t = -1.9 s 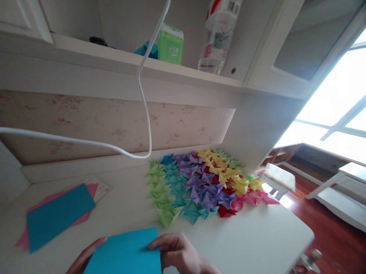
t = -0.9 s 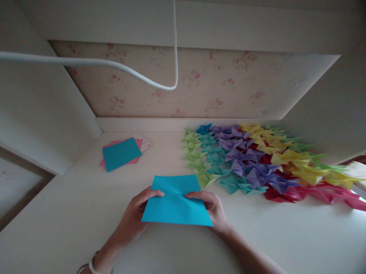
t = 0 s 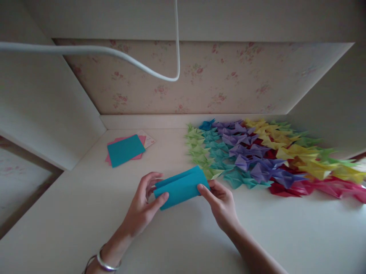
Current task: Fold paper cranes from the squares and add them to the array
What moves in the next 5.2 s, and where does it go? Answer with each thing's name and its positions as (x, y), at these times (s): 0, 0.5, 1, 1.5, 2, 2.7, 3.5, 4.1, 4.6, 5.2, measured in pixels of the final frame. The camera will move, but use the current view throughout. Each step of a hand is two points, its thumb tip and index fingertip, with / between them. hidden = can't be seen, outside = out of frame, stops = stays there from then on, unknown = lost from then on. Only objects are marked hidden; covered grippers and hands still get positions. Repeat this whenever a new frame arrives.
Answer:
turquoise paper square: (182, 188) (183, 205) (186, 209) (185, 213) (182, 213) (184, 205) (182, 203) (181, 203) (186, 195) (189, 190)
left hand: (166, 191)/(161, 175) (182, 193)/(183, 182) (180, 200)/(180, 180) (180, 201)/(179, 181) (178, 197)/(176, 179) (176, 196)/(178, 180) (173, 193)/(175, 178) (171, 193)/(173, 177) (174, 194)/(177, 181) (175, 196)/(178, 183)
right hand: (198, 185)/(198, 192) (193, 186)/(193, 190) (191, 186)/(193, 183) (189, 187)/(187, 183) (194, 182)/(190, 181) (199, 178)/(191, 184) (192, 184)/(189, 197) (187, 192)/(187, 207) (193, 186)/(194, 201) (193, 185)/(191, 201)

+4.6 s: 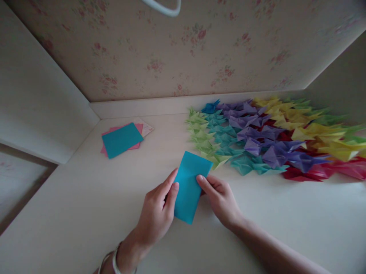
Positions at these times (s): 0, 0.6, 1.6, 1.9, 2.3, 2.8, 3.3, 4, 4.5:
turquoise paper square: (190, 186) (193, 180) (190, 175) (187, 173) (195, 166) (191, 168) (190, 174) (187, 172) (183, 171)
left hand: (176, 185)/(179, 170) (177, 187)/(180, 172) (171, 185)/(173, 171) (170, 184)/(171, 170) (189, 193)/(186, 197) (191, 193)/(186, 216) (195, 203)/(195, 217) (193, 198)/(194, 214) (193, 201)/(193, 220)
right hand: (197, 176)/(199, 191) (197, 174)/(195, 192) (186, 193)/(185, 211) (181, 203)/(184, 215) (187, 189)/(193, 207) (193, 180)/(201, 201) (202, 171)/(212, 195) (226, 156)/(219, 159) (200, 187)/(197, 170)

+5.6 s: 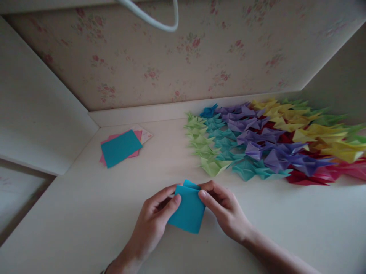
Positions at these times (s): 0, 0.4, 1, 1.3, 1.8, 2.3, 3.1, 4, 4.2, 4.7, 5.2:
turquoise paper square: (187, 208) (185, 202) (185, 204) (182, 204) (179, 203) (181, 208) (182, 209) (182, 205) (183, 206) (186, 207) (190, 208)
left hand: (183, 196)/(187, 194) (182, 197)/(183, 213) (181, 200)/(180, 183) (179, 195)/(180, 186) (175, 190)/(176, 186) (177, 194)/(178, 186) (175, 194)/(176, 181) (171, 194)/(173, 185) (171, 193)/(175, 190) (174, 196)/(173, 195) (178, 199)/(175, 201)
right hand: (200, 191)/(201, 202) (194, 199)/(195, 207) (191, 200)/(195, 207) (192, 199)/(193, 206) (197, 191)/(196, 193) (191, 196)/(188, 198) (191, 195)/(188, 199) (192, 189)/(189, 198) (194, 189)/(191, 199) (195, 189)/(195, 202) (198, 188)/(196, 197)

